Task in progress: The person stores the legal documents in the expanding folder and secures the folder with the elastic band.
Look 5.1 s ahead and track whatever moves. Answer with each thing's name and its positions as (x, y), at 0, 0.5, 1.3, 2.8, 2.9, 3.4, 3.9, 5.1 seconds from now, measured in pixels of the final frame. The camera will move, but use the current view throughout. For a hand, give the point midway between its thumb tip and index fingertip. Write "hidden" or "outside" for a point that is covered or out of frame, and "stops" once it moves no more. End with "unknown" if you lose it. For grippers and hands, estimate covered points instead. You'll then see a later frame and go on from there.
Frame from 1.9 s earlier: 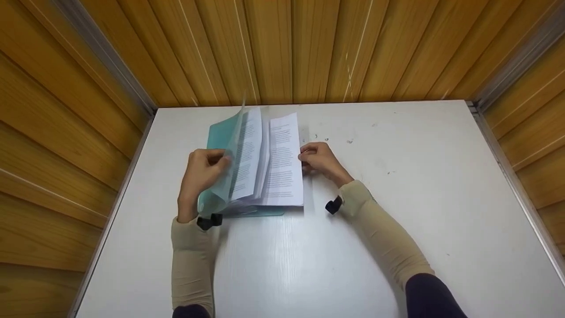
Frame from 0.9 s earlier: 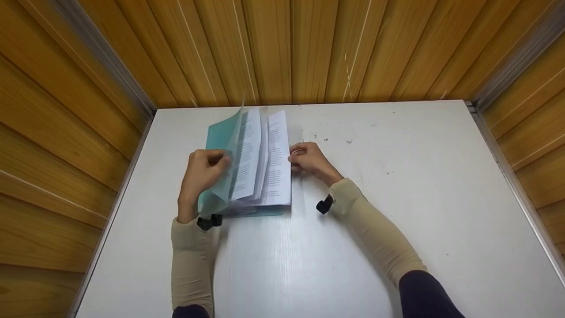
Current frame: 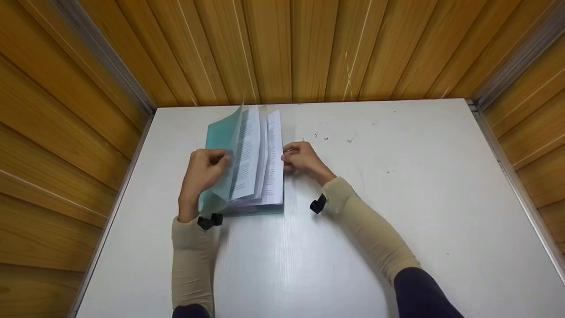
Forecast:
left hand: (234, 162) (235, 161) (236, 158) (236, 158) (236, 158) (240, 162) (250, 164) (271, 168)
right hand: (287, 159) (283, 157) (280, 159) (272, 160) (272, 160) (272, 161) (280, 160) (306, 153)

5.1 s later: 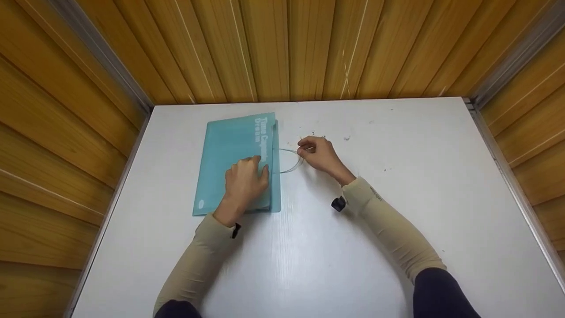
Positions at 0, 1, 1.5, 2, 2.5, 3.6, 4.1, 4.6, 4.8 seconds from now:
thin elastic band: (292, 160) (293, 159) (294, 159) (293, 159) (288, 158) (271, 158) (264, 159) hidden hidden
right hand: (303, 151) (307, 155) (306, 160) (306, 160) (298, 160) (273, 154) (267, 157) (264, 161) (262, 162)

